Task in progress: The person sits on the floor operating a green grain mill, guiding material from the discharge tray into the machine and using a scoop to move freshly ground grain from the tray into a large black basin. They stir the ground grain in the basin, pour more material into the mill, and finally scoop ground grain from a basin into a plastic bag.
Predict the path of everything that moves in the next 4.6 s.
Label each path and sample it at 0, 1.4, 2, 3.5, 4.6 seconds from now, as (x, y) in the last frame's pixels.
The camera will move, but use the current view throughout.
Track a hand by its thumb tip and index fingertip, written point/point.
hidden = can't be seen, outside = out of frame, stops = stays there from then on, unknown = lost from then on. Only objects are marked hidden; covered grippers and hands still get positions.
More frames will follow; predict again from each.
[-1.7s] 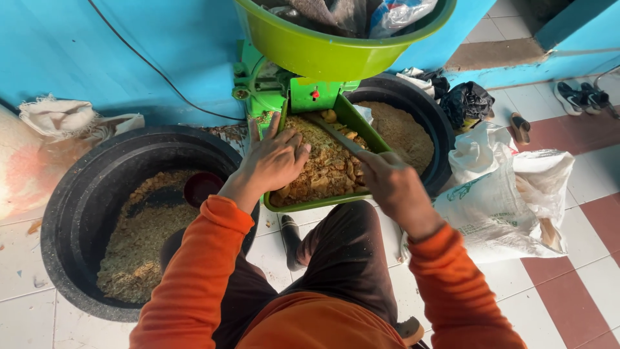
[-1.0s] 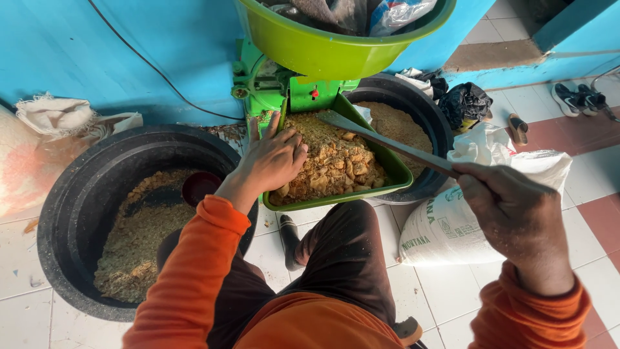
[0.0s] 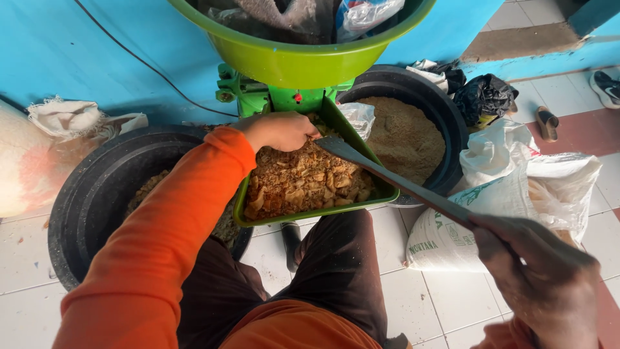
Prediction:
long wooden spatula: (407, 186) (363, 159) (371, 165) (350, 153) (335, 145)
left hand: (299, 137)/(317, 136) (299, 161)/(298, 146) (305, 193)/(305, 177) (295, 181)/(289, 180) (318, 182)/(307, 157)
right hand: (481, 231)/(482, 211) (402, 205)/(417, 201) (411, 204)/(434, 203) (379, 184)/(388, 182) (348, 168)/(349, 160)

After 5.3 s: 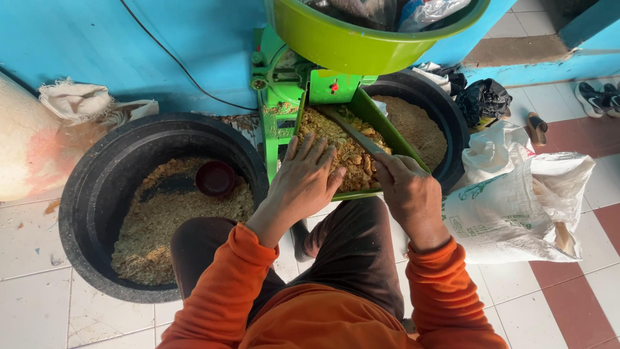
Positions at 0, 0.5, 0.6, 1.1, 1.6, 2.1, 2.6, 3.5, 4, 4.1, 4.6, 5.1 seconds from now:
long wooden spatula: (358, 137) (380, 138) (376, 137) (366, 134) (412, 136) (411, 137) (409, 140) (389, 150) (389, 149) (389, 149) (389, 148) hidden
clear plastic bag: (381, 108) (381, 108) (381, 108) (381, 108) (381, 108) (381, 108) (381, 108) (365, 119) (343, 123) (345, 124) (351, 121) (347, 119)
left hand: (342, 171)/(331, 146) (343, 172)/(333, 144) (343, 172)/(333, 145) (342, 172)/(332, 145) (342, 174)/(333, 146) (339, 173)/(329, 147) (309, 152)/(317, 138) (363, 111)/(358, 113) (349, 112)/(348, 114) (353, 114)/(352, 115) (364, 126)/(366, 127) (360, 121)/(357, 123)
right hand: (379, 164)/(381, 154) (404, 167)/(407, 158) (399, 165)/(403, 158) (383, 157)/(383, 147) (467, 159)/(469, 150) (447, 154)/(452, 147) (471, 167)/(482, 161) (424, 154)/(419, 157) (336, 115)/(332, 109) (340, 112)/(338, 109) (408, 147)/(405, 150) (335, 113)/(334, 107)

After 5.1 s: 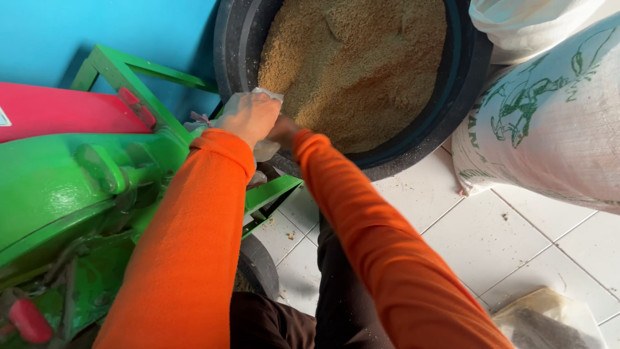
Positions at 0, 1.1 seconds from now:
right hand: (238, 124)/(235, 108) (318, 84)/(318, 86)

